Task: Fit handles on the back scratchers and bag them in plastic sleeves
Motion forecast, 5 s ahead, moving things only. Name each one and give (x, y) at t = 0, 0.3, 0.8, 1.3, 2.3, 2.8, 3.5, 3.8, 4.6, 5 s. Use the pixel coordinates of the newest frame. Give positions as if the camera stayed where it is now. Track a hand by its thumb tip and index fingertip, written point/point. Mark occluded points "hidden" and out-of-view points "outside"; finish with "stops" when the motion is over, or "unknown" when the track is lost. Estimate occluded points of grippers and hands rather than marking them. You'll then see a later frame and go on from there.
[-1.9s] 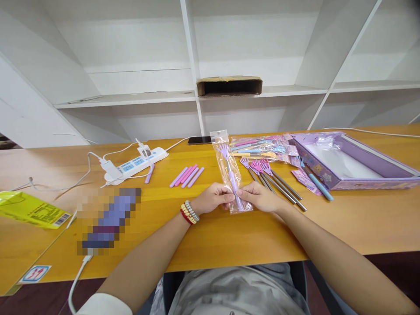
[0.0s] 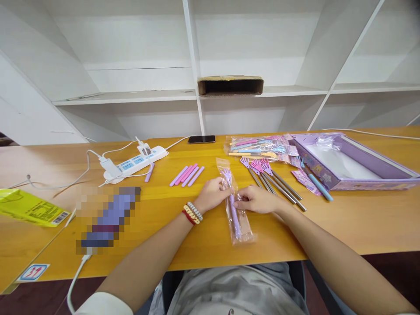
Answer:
small pink label card: hidden hidden hidden (299, 174) (248, 151) (234, 159) (236, 157) (236, 157) (232, 164) (229, 160)
left hand: (235, 189)/(227, 190) (233, 192)/(222, 193) (225, 183)/(218, 184) (225, 185)/(219, 185) (223, 166)/(217, 170) (221, 168)/(218, 164) (223, 169)/(224, 168) (224, 169)/(223, 166) (222, 161)/(223, 167) (221, 161)/(223, 165)
right hand: (235, 206)/(245, 208) (234, 207)/(246, 209) (295, 170)/(299, 170) (297, 181)/(304, 178) (248, 146)/(249, 147) (234, 162)/(233, 159) (236, 159)/(235, 158) (235, 163)/(236, 159) (231, 168)/(229, 167) (231, 165)/(226, 161)

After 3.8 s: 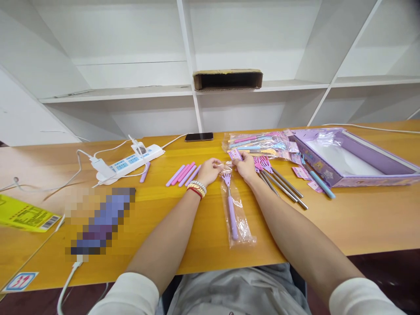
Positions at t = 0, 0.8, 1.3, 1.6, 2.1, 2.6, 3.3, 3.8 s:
small pink label card: (235, 155) (230, 162) (228, 158) (231, 155) (229, 163) (227, 160) (228, 156) (230, 155)
left hand: (223, 167)/(221, 164) (220, 159)/(221, 165) (219, 159)/(222, 163) (221, 165)/(223, 164) (220, 159)/(220, 167) (216, 155)/(220, 164) (224, 166)/(223, 164) (224, 165)/(222, 162)
right hand: (234, 160)/(234, 156) (230, 167)/(227, 165) (230, 162)/(225, 159) (230, 160)/(227, 157) (228, 167)/(227, 167) (227, 164)/(224, 166) (225, 161)/(227, 158) (227, 159)/(226, 161)

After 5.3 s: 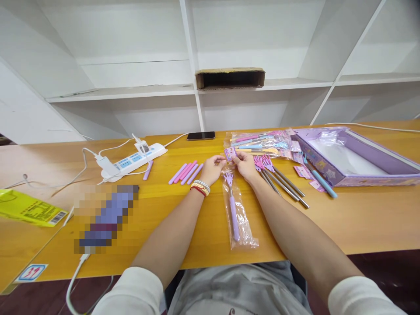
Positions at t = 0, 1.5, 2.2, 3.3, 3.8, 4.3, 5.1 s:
left hand: (225, 162)/(225, 160) (226, 164)/(226, 159) (226, 163)/(226, 159) (225, 162)/(224, 163) (224, 158)/(225, 162) (226, 161)/(219, 154) (226, 162)/(225, 160)

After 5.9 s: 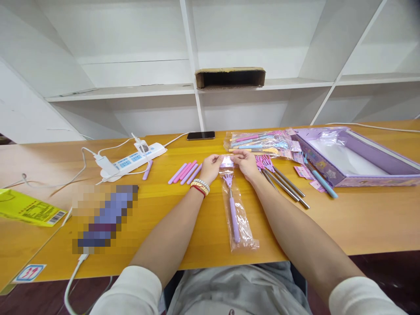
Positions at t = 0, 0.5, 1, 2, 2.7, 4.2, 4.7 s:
left hand: (224, 157)/(225, 160) (224, 157)/(224, 159) (224, 160)/(223, 159) (226, 163)/(226, 160) (222, 164)/(227, 162) (224, 167)/(224, 158) (223, 168)/(224, 158)
right hand: (231, 158)/(233, 153) (230, 158)/(233, 153) (230, 160)/(233, 152) (230, 164)/(230, 159) (232, 166)/(227, 165) (229, 166)/(226, 161) (230, 167)/(225, 160)

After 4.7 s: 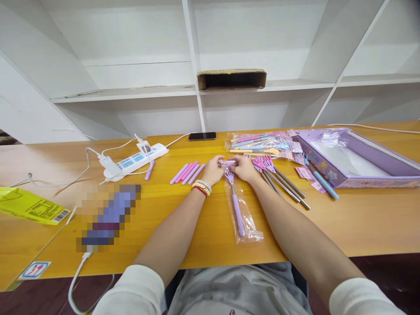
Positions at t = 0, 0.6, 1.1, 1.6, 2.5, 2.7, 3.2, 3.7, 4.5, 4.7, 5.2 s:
purple back scratcher in clear plastic sleeve: (236, 199) (236, 199) (238, 198) (239, 199) (237, 198) (237, 198) (233, 193) (226, 184) (228, 185) (228, 184) (227, 179)
small pink label card: (228, 163) (228, 163) (228, 165) (228, 165) (229, 165) (229, 165) (226, 163) (215, 159) (218, 160) (216, 158) (221, 156)
left hand: (224, 169)/(226, 158) (224, 169)/(225, 158) (223, 169)/(226, 156) (224, 169)/(226, 157) (216, 160)/(222, 154) (222, 161)/(227, 158) (224, 190)/(234, 180) (219, 183)/(224, 172) (224, 185)/(227, 173) (227, 182)/(226, 172) (232, 189)/(223, 196)
right hand: (231, 168)/(227, 161) (231, 168)/(227, 161) (235, 168)/(227, 161) (235, 168)/(227, 162) (243, 179)/(239, 180) (242, 187)/(242, 188) (235, 198)/(237, 195) (244, 218)/(242, 210) (240, 207)/(239, 205) (240, 202)/(239, 203) (237, 199)/(239, 200)

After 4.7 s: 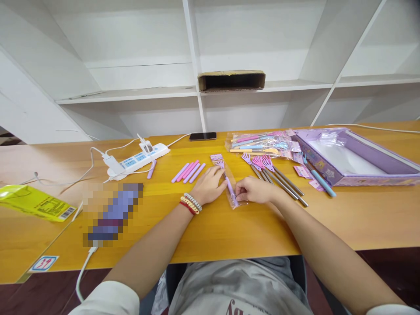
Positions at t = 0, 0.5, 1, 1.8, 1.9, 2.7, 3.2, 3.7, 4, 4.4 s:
purple back scratcher in clear plastic sleeve: (228, 182) (227, 177) (228, 176) (228, 172) (228, 168) (235, 146) (231, 149) stops
small pink label card: (217, 157) (221, 155) (223, 154) (223, 149) (221, 145) (236, 105) (230, 109) (233, 110) stops
left hand: (227, 180)/(226, 171) (231, 187)/(223, 194) (232, 194)/(229, 194) (229, 188)/(226, 188) (229, 186)/(226, 187) (233, 181)/(230, 168) (231, 180)/(231, 170) stops
right hand: (239, 200)/(239, 201) (236, 196)/(239, 198) (234, 196)/(237, 197) (232, 191)/(240, 196) (233, 188)/(241, 192) (238, 182)/(240, 185) (238, 182)/(236, 184) (241, 184)/(237, 185) (237, 185)/(238, 187) (240, 182)/(238, 185)

